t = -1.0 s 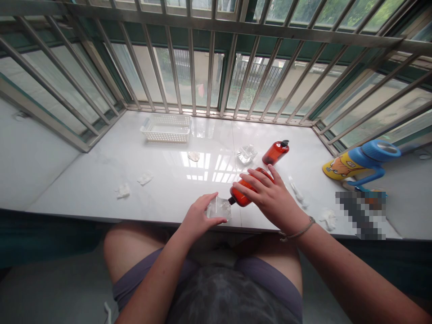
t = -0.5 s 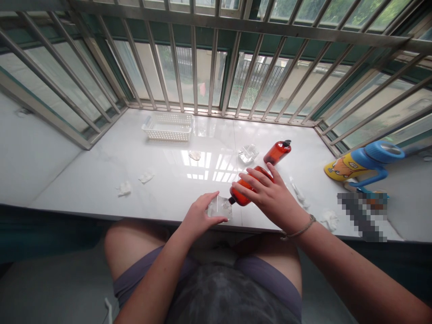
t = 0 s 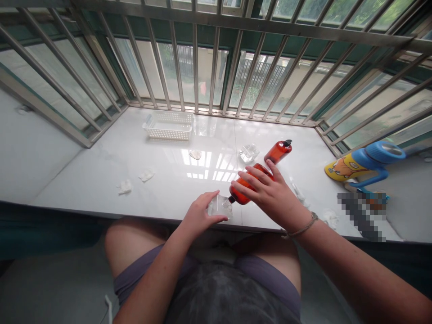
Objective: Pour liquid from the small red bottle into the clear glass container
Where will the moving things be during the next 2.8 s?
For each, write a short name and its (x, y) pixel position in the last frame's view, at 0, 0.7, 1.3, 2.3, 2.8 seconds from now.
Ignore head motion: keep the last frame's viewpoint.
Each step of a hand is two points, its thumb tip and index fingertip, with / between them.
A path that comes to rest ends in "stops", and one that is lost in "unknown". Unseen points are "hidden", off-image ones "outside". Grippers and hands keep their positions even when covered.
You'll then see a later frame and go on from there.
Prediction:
red plastic bottle with open nozzle: (250, 184) (249, 183) (250, 182) (250, 198) (254, 198)
left hand: (226, 218)/(221, 192) (226, 219)/(221, 191) (226, 219)/(221, 191) (221, 215)/(214, 193) (216, 210)/(210, 188)
right hand: (249, 188)/(234, 184) (248, 188)/(233, 184) (248, 188)/(232, 186) (250, 205)/(250, 186) (244, 206)/(257, 188)

